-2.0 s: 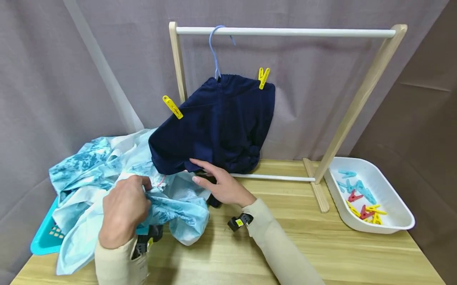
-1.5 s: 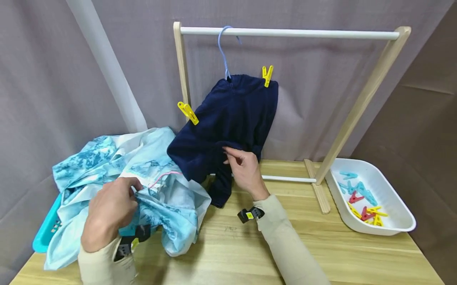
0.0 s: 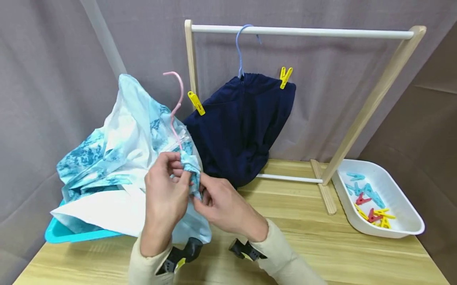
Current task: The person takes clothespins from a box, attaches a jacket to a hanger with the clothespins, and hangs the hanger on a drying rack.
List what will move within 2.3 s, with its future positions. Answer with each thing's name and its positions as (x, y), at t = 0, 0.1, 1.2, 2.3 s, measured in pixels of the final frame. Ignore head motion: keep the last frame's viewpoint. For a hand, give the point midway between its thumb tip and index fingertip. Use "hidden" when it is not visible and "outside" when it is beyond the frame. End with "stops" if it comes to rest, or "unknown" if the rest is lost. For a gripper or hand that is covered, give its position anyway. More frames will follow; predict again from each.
light blue and white patterned jacket: (132, 166) (137, 167) (169, 165) (178, 167)
pink hanger: (176, 123) (181, 116) (199, 114) (187, 117)
left hand: (191, 163) (200, 161) (129, 174) (144, 175)
right hand: (200, 195) (212, 182) (234, 165) (228, 170)

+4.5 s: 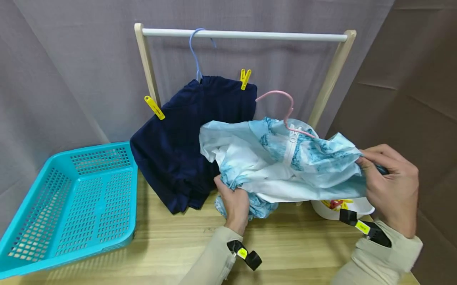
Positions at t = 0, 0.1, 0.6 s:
light blue and white patterned jacket: (275, 165) (274, 165) (284, 167)
pink hanger: (287, 123) (288, 123) (325, 109)
left hand: (240, 175) (242, 179) (246, 193)
right hand: (362, 155) (363, 153) (381, 154)

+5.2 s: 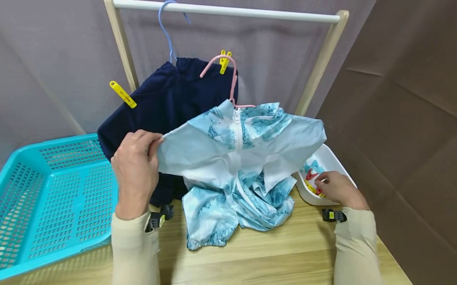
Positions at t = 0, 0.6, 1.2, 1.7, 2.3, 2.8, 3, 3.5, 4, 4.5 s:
light blue and white patterned jacket: (238, 169) (238, 173) (240, 174) (239, 178) stops
pink hanger: (232, 98) (234, 103) (234, 104) (235, 106) (239, 114) (233, 107) stops
yellow clothespin: hidden (308, 177) (335, 153) (338, 134) (294, 133) (294, 121) (294, 121) (294, 120) (294, 121) (295, 124)
yellow clothespin: hidden hidden hidden hidden hidden hidden hidden hidden (321, 187) (329, 162)
right hand: (321, 181) (313, 180) (338, 146) (349, 127) (301, 126) (332, 129) (334, 148) (328, 184) (331, 180) (335, 159)

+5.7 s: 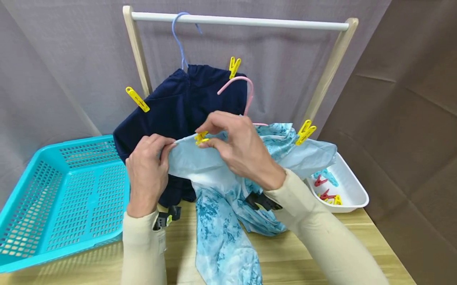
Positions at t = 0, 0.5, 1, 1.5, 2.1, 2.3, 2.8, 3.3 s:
light blue and white patterned jacket: (236, 188) (232, 189) (240, 183) (241, 184) (262, 171) (273, 166) (291, 158) (251, 151)
pink hanger: (247, 112) (247, 114) (248, 117) (252, 122) (294, 100) (320, 97) (345, 80) (271, 83)
yellow clothespin: (305, 132) (305, 132) (306, 135) (307, 145) (347, 145) (367, 149) (377, 149) (272, 159)
yellow clothespin: (201, 139) (186, 132) (186, 133) (188, 133) (232, 94) (260, 81) (293, 57) (260, 57)
left hand: (183, 142) (184, 142) (182, 142) (183, 142) (191, 135) (192, 134) (231, 150) (275, 201)
right hand: (207, 141) (193, 129) (319, 128) (314, 155) (348, 156) (369, 159) (366, 161) (264, 172)

